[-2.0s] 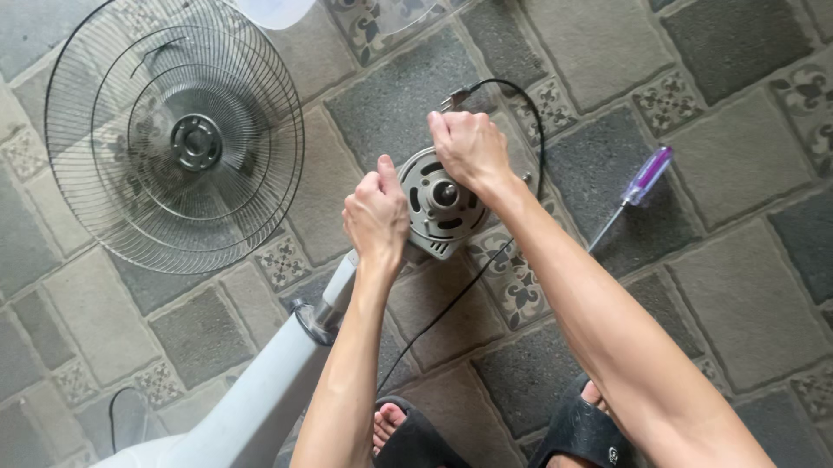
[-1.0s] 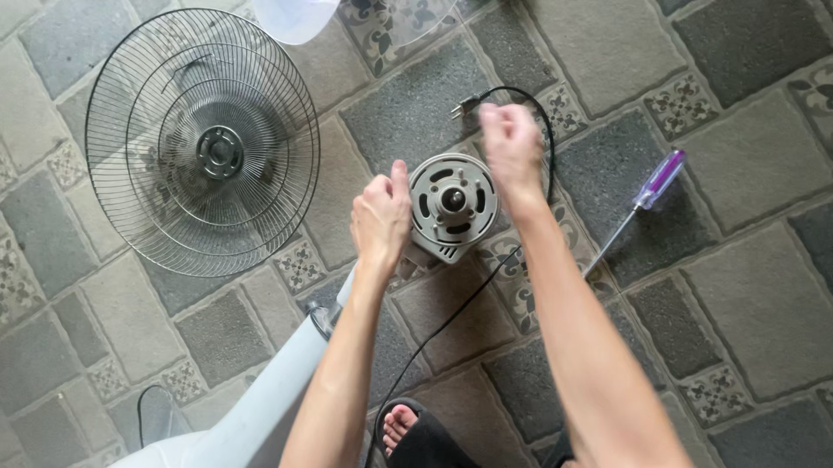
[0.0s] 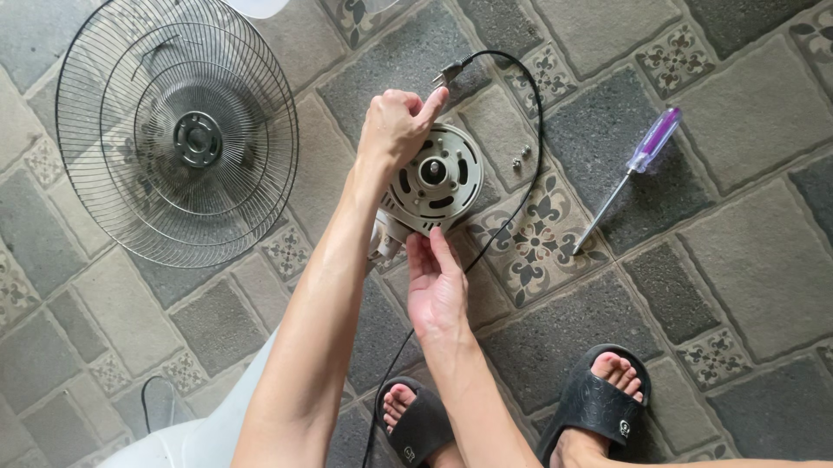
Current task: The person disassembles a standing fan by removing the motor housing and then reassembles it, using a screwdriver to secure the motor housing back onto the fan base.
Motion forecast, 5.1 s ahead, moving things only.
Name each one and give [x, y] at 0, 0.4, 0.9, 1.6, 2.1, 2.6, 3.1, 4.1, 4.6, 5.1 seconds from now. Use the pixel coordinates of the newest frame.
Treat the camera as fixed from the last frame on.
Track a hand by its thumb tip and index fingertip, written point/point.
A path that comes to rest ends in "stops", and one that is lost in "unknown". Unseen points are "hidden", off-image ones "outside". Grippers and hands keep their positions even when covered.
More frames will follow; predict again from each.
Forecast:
round gray slotted motor cover: [433, 175] [434, 177] [433, 174] [424, 163] [422, 159] [425, 161] [426, 161] [427, 160] [426, 161] [423, 152]
left hand: [440, 91]/[419, 131] [441, 92]/[421, 126] [441, 88]/[420, 125] [388, 213]/[380, 209] [420, 219]/[422, 215] [423, 215]/[428, 217] [429, 212]/[434, 219] [397, 163]/[382, 162] [396, 163]/[386, 167] [343, 159]/[335, 160]
right hand: [435, 236]/[434, 231] [437, 236]/[437, 231] [436, 233]/[437, 230] [418, 55]/[440, 78] [398, 87]/[415, 101] [400, 90]/[417, 105] [399, 80]/[419, 103] [426, 215]/[425, 219] [425, 216]/[425, 219] [499, 95]/[517, 111]

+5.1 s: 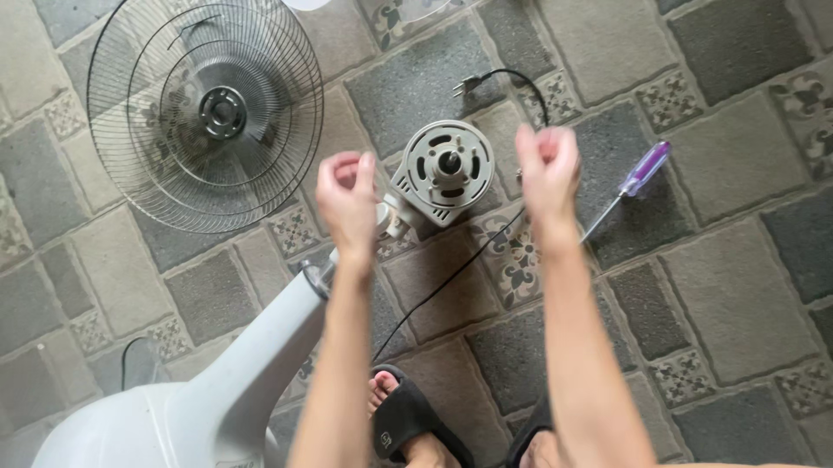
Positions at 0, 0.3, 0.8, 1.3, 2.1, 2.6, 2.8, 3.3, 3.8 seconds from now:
left hand: [375, 161]/[365, 163] [431, 220]/[413, 218] [431, 212]/[389, 191] [430, 210]/[381, 186] [410, 120]/[402, 146] [413, 118]/[407, 153] stops
right hand: [520, 123]/[533, 140] [413, 94]/[433, 102] [414, 111]/[428, 121] [414, 109]/[429, 120] [466, 216]/[469, 217] [455, 217]/[458, 215] stops

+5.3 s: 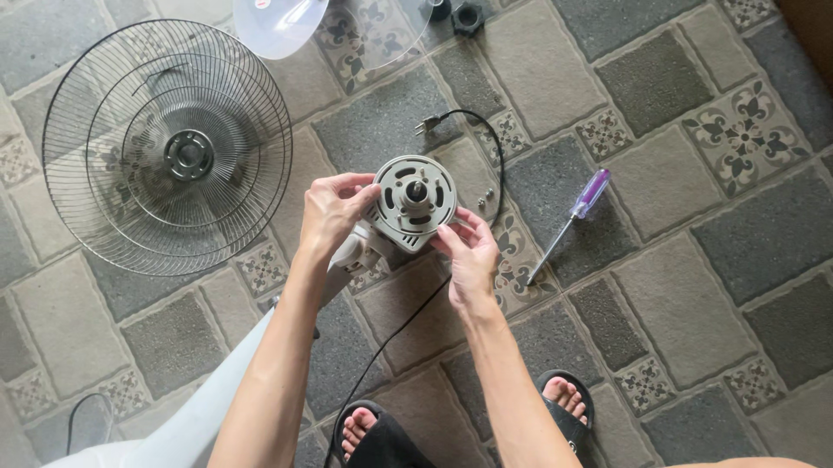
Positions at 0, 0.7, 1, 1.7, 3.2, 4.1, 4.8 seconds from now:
round gray slotted motor cover: [415, 198] [412, 200] [413, 198] [417, 196] [410, 187] [565, 6] [528, 96]
left hand: [376, 187]/[372, 175] [372, 188]/[369, 177] [374, 188]/[371, 177] [375, 193]/[372, 180] [361, 179]/[361, 168] [527, 59]/[505, 48] [525, 194]/[500, 162]
right hand: [442, 228]/[452, 210] [440, 175]/[444, 197] [444, 174]/[449, 195] [418, 153]/[429, 169] [451, 170]/[452, 165] [638, 64]/[611, 67] [556, 112]/[552, 108]

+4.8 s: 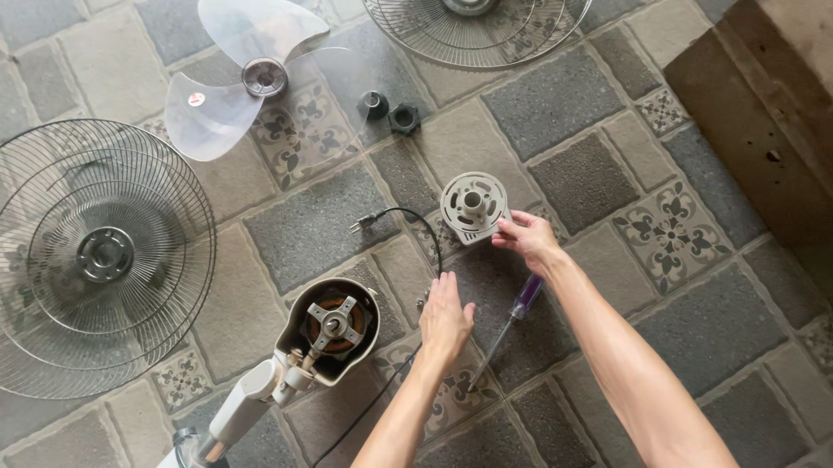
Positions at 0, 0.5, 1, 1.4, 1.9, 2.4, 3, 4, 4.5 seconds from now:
left hand: [472, 304]/[447, 271] [471, 312]/[453, 280] outside/[440, 450] outside outside/[357, 422] [342, 461]/[362, 422] [330, 457]/[339, 414] outside/[367, 449] outside
right hand: [500, 221]/[497, 215] [500, 229]/[510, 226] [498, 261]/[505, 260] [459, 379]/[453, 356] [479, 391]/[440, 349] [473, 385]/[445, 348] [475, 377]/[444, 329] [487, 406]/[466, 355] [476, 388]/[463, 344]

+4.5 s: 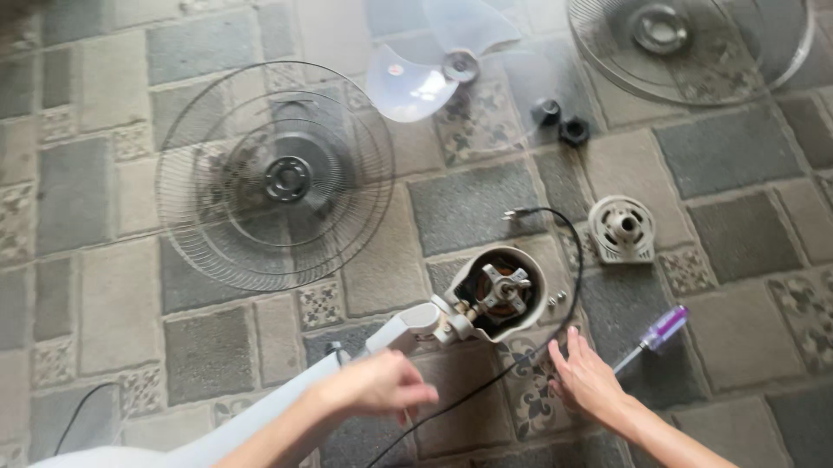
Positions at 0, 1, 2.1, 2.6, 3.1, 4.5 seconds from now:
wire fan grille with thick rim: [664, 30] [664, 30] [664, 30] [664, 30] [664, 30] [702, 47]
left hand: [428, 397]/[412, 409] [307, 323]/[280, 308] [390, 278]/[358, 278] [465, 208]/[378, 221] [426, 207]/[365, 220] [592, 181]/[553, 160]
right hand: [554, 383]/[553, 339] [563, 364]/[562, 313] [666, 273]/[707, 243] [634, 255]/[690, 215] [705, 243]/[742, 245] [683, 263]/[726, 262]

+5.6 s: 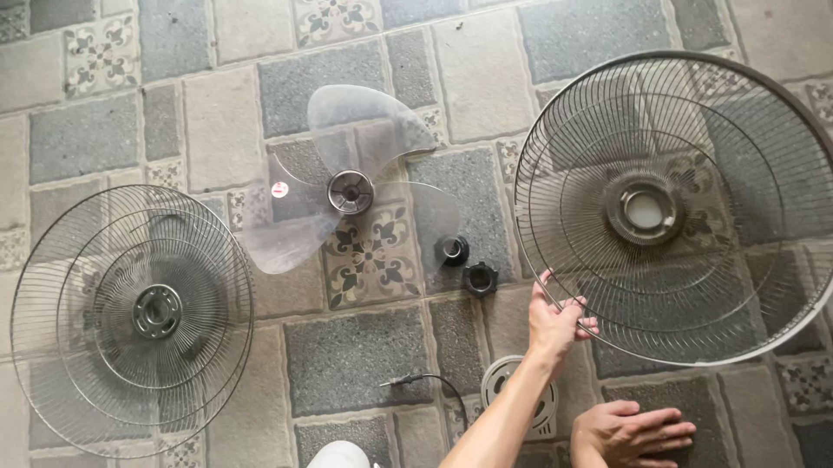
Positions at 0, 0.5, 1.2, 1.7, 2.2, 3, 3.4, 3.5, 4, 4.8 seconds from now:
translucent three-blade fan propeller: [350, 192] [350, 192] [355, 199] [310, 253] [389, 224] [376, 217] stops
left hand: [576, 309]/[546, 274] [416, 242]/[414, 248] [317, 242]/[331, 227] [257, 293]/[283, 269] [343, 251]/[356, 240] [245, 340]/[269, 326] outside/[199, 446] outside/[214, 453] [222, 430]/[232, 408] [253, 394]/[250, 371]

